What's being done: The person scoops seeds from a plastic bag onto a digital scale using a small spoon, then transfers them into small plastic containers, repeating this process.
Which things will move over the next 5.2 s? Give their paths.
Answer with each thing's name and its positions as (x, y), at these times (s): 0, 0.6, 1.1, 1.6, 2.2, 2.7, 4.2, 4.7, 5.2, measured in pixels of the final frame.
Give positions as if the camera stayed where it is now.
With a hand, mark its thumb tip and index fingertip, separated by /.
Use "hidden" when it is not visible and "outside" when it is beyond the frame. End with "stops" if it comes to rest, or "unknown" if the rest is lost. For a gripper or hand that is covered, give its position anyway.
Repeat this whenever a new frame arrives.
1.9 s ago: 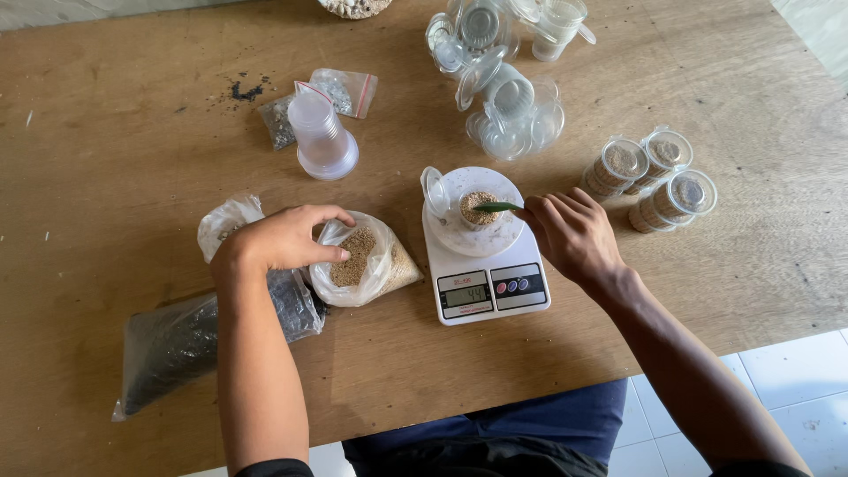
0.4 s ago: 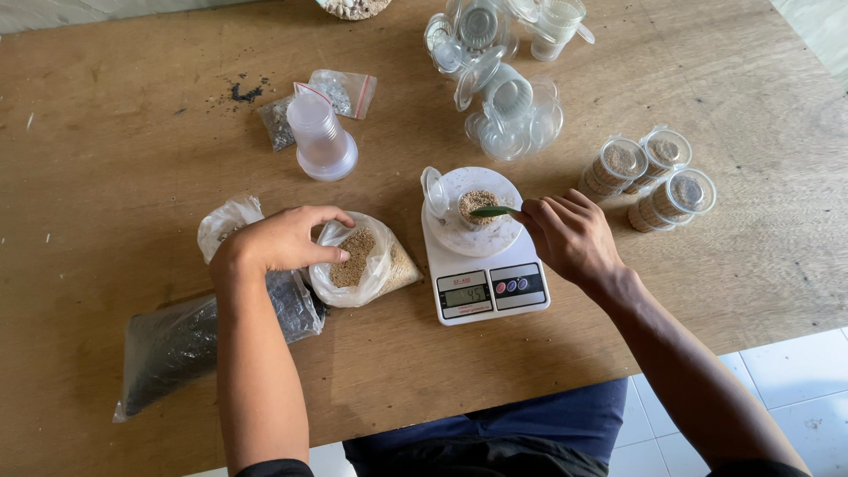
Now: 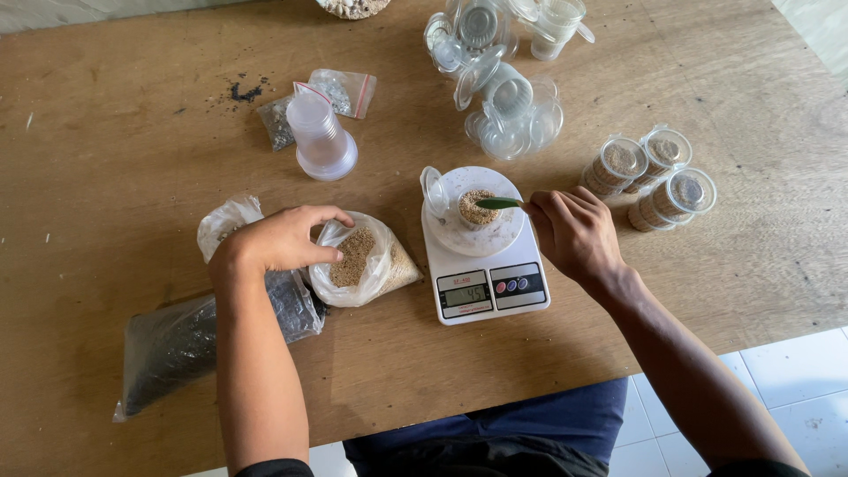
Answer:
small green spoon: (501, 203) (463, 205) (352, 252) (355, 263) (369, 253) (371, 253) (501, 200) (501, 198) (498, 189)
left hand: (341, 255)/(354, 230) (318, 251)/(348, 225) (323, 252)/(348, 228) (321, 253)/(347, 228) (317, 254)/(344, 230) (318, 253)/(343, 230) (343, 254)/(355, 237) stops
right hand: (528, 203)/(532, 208) (501, 203)/(499, 205) (360, 238)/(373, 246) (363, 249)/(377, 254) (384, 232)/(399, 248) (386, 234)/(396, 249) (525, 185)/(529, 199) (524, 187)/(527, 193) (521, 184)/(530, 185)

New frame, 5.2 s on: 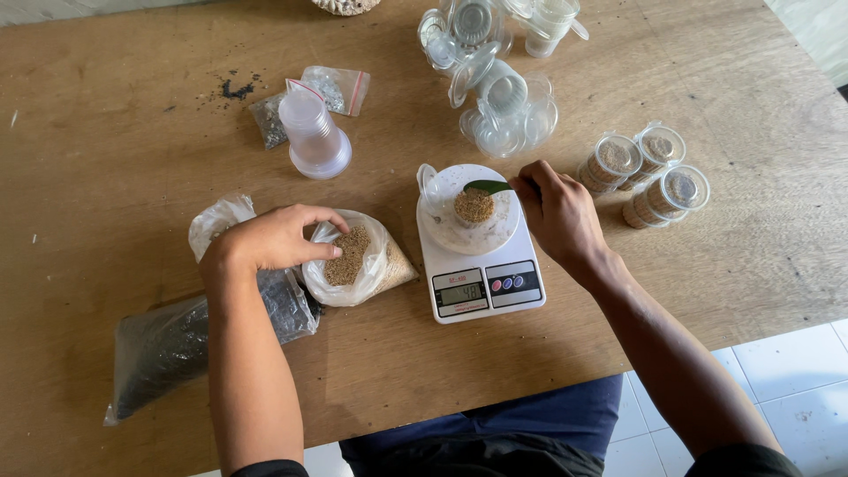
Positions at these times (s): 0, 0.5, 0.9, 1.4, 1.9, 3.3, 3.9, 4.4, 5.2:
small green spoon: (493, 187) (501, 179) (501, 177) (453, 189) (350, 255) stops
left hand: (340, 253)/(351, 235) (339, 252)/(352, 234) (338, 252)/(350, 234) (335, 226)/(345, 222) (324, 221)/(333, 203) (355, 162)/(366, 116) (480, 237)/(453, 154) (462, 224)/(479, 165) (473, 215)/(475, 168)
right hand: (516, 182)/(524, 182) (531, 169)/(532, 179) (532, 168)/(532, 178) (479, 173)/(476, 198) (366, 246)/(371, 248) (412, 200)/(415, 165) (467, 196)/(472, 169) (469, 220)/(474, 194) (479, 176)/(466, 174)

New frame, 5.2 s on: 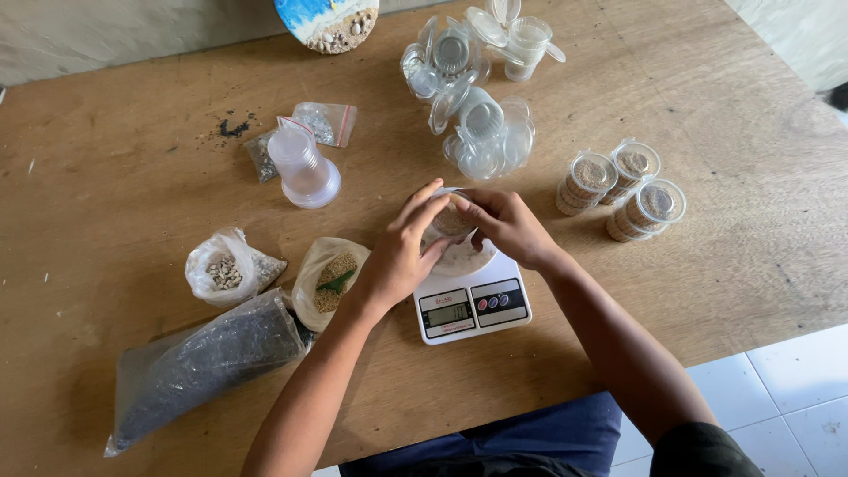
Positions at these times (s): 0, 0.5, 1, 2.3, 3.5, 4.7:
small clear lidded cup of seeds: (453, 219) (445, 223) (447, 230) (442, 223) (440, 232) (440, 220)
left hand: (452, 239)/(451, 194) (425, 198)/(434, 184) (437, 205)/(443, 196) (450, 213)/(447, 188) (439, 205)/(448, 220) (451, 253)/(438, 195)
right hand: (456, 201)/(446, 199) (450, 206)/(443, 198) (453, 207)/(465, 244) (457, 204)/(450, 202) (456, 214)/(448, 215) (452, 225)/(451, 204)

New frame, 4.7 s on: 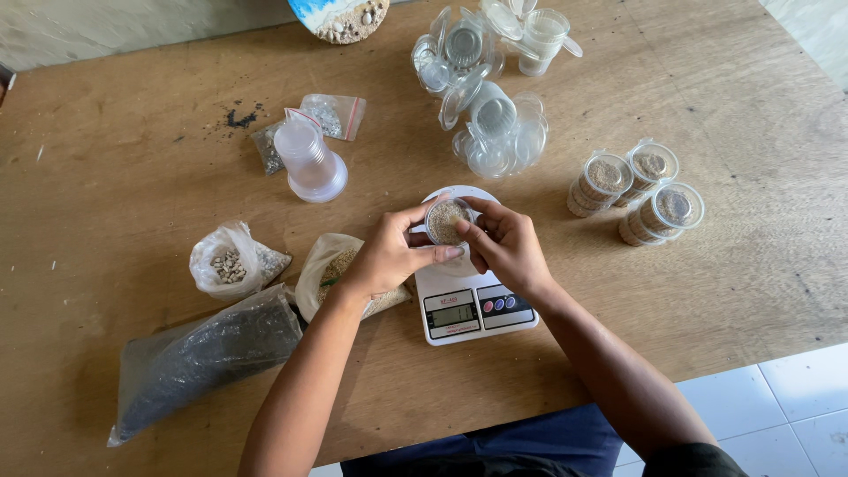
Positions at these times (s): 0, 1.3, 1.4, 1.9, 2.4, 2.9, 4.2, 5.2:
small clear lidded cup of seeds: (449, 221) (583, 239) (592, 240) (603, 240) (606, 235) stops
left hand: (459, 254)/(446, 194) (451, 242)/(454, 195) (450, 241)/(455, 197) (447, 235)/(454, 202) (445, 234)/(453, 204) (448, 235)/(451, 201) (485, 147)/(474, 102) (506, 155)/(493, 103)
right hand: (461, 225)/(460, 204) (571, 268)/(600, 231) (578, 266)/(610, 230) (589, 254)/(610, 239) (605, 252)/(601, 242) (595, 253)/(600, 240) (505, 105)/(505, 97) (496, 107)/(506, 115)

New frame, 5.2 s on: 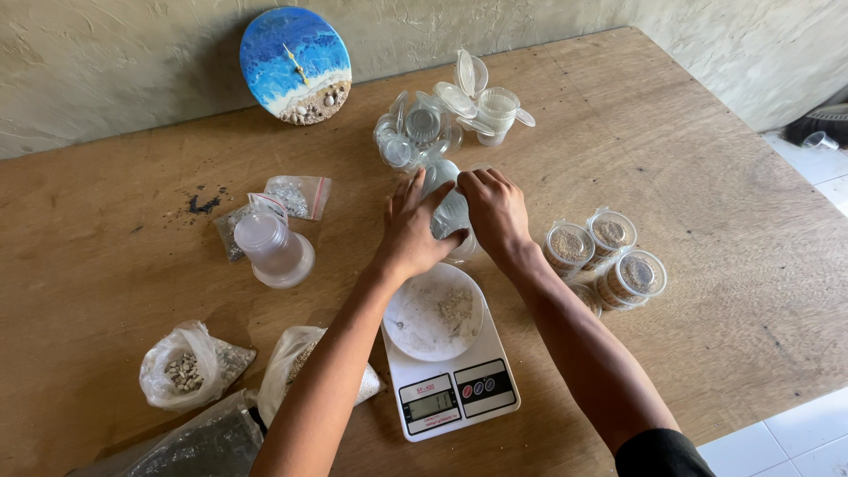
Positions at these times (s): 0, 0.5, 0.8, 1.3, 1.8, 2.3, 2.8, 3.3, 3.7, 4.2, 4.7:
small empty clear cup with hinged lid: hidden hidden hidden hidden (446, 196) (455, 252) (428, 311) (423, 327) (426, 326) (418, 318) (420, 314)
left hand: (468, 234)/(451, 184) (464, 233)/(449, 183) (465, 235)/(451, 186) (459, 240)/(445, 184) (458, 251)/(425, 185) (446, 284)/(399, 220) (451, 353)/(384, 293) (456, 352)/(386, 305) (442, 350)/(389, 307) (392, 339)/(368, 294) (368, 334)/(352, 296)
right hand: (455, 186)/(466, 193) (456, 186)/(464, 189) (457, 191)/(464, 192) (463, 194)/(461, 190) (452, 190)/(453, 196) (461, 216)/(461, 204) (453, 296)/(448, 260) (456, 312)/(438, 280) (460, 311)/(450, 278) (447, 311)/(437, 299) (425, 339)/(445, 314)

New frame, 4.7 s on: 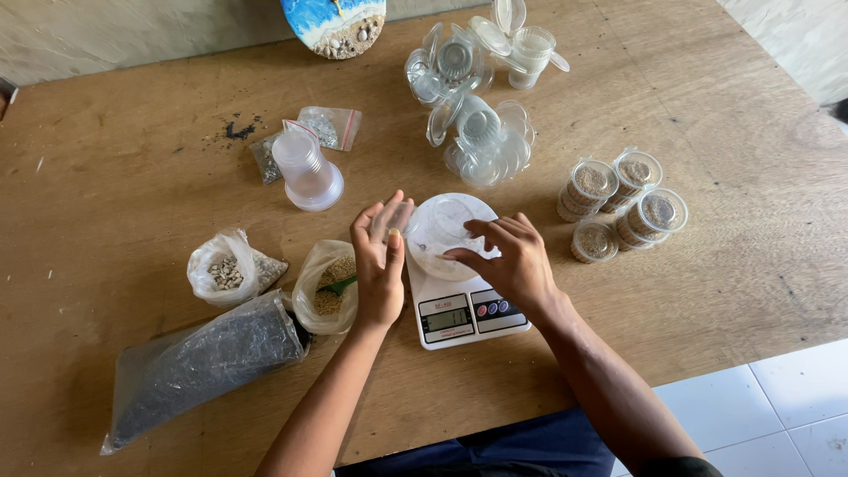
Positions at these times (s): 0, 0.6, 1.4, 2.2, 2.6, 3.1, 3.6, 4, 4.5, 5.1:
small green spoon: (338, 285) (338, 285) (338, 285) (344, 280) (351, 279) (353, 265) (350, 256) (352, 254) (350, 251) (348, 244)
left hand: (397, 235)/(383, 204) (419, 242)/(393, 200) (436, 232)/(384, 224) (400, 232)/(389, 235) (367, 249)/(364, 250) (407, 244)/(408, 244) (417, 248)/(419, 252) (425, 253)/(426, 255) (424, 253)/(428, 238) (419, 238)/(405, 200)
right hand: (448, 250)/(468, 228) (449, 245)/(463, 229) (326, 271)/(325, 266) (436, 245)/(424, 209) (442, 236)/(418, 201) (355, 243)/(366, 247) (364, 233)/(364, 232) (355, 232)/(365, 231) (360, 230)/(369, 228) (352, 225)/(370, 231)

